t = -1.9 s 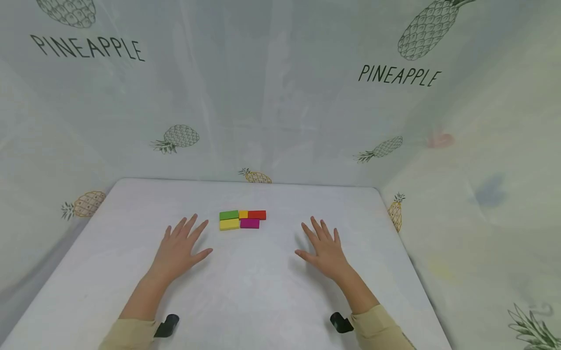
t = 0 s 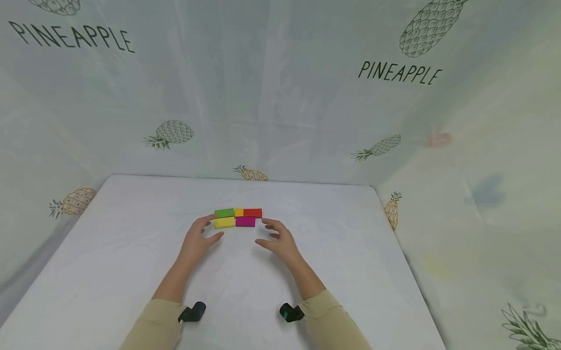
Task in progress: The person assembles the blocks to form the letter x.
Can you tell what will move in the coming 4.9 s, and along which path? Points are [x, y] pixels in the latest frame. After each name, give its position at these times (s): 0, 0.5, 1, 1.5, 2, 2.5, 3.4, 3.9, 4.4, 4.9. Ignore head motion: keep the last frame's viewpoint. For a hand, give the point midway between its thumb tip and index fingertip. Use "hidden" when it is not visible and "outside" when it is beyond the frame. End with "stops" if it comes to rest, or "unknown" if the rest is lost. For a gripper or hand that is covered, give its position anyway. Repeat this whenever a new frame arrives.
right hand: [259, 232] [254, 228] [248, 228] [248, 227] [248, 231] stops

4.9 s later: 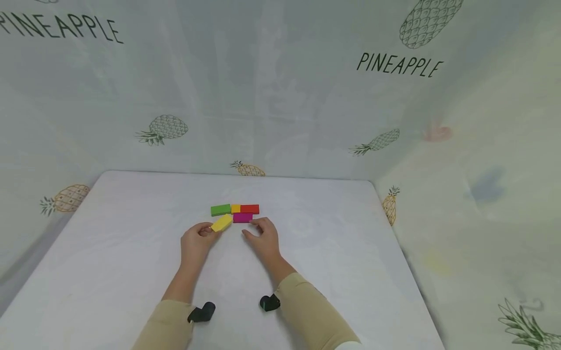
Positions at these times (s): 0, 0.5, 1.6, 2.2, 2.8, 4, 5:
long yellow block: [223, 223] [222, 229] [221, 246] [221, 250] [223, 253] stops
left hand: [214, 231] [214, 237] [213, 256] [213, 260] [217, 263] stops
right hand: [244, 229] [245, 231] [229, 245] [226, 249] [228, 252] [228, 253] [229, 245]

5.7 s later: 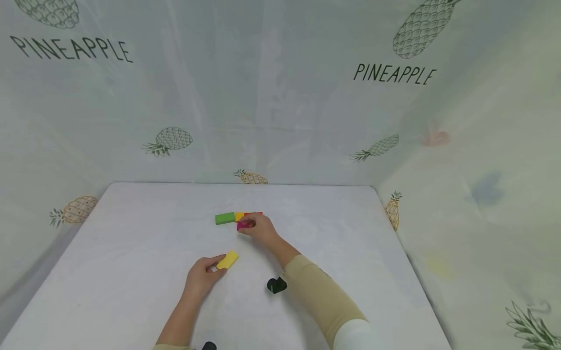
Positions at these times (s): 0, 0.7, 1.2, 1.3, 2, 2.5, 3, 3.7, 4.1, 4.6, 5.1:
small yellow-orange cube: [239, 216] [239, 216] [239, 215] [239, 216] [240, 215] [240, 214] [240, 215] [241, 211] [243, 216] [242, 222] [239, 228]
right hand: [238, 229] [238, 219] [239, 219] [239, 218] [238, 218] [239, 217] [239, 217] [240, 214] [242, 219] [242, 225] [239, 232]

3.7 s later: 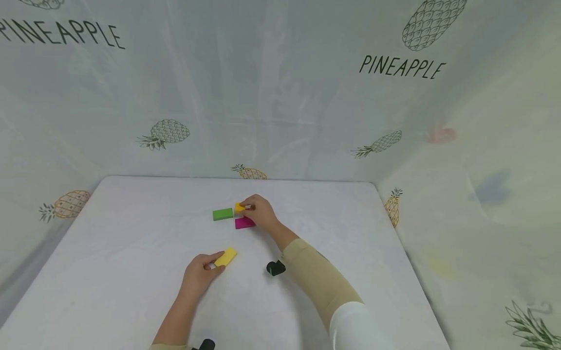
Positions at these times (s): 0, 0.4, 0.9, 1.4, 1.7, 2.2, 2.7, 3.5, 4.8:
small yellow-orange cube: [239, 207] [241, 213] [241, 219] [238, 225] [238, 229] [237, 237] [237, 241] stops
right hand: [239, 211] [241, 215] [241, 222] [238, 229] [238, 233] [237, 241] [235, 246] [236, 248] [241, 245]

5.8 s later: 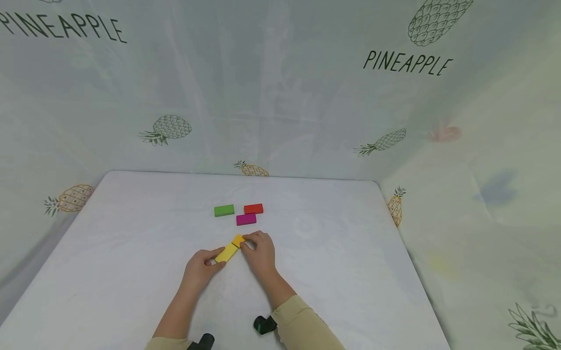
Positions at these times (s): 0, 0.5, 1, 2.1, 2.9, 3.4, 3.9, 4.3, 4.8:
right hand: [240, 242] [240, 242] [240, 243] [239, 243] [240, 240] [243, 229] [245, 222] stops

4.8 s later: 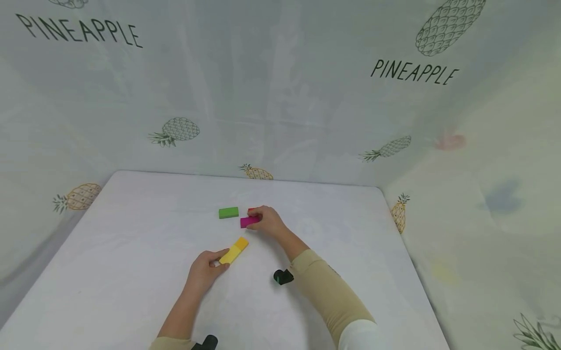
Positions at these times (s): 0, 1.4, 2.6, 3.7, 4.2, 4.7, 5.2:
right hand: [246, 223] [248, 224] [251, 230] [251, 234] stops

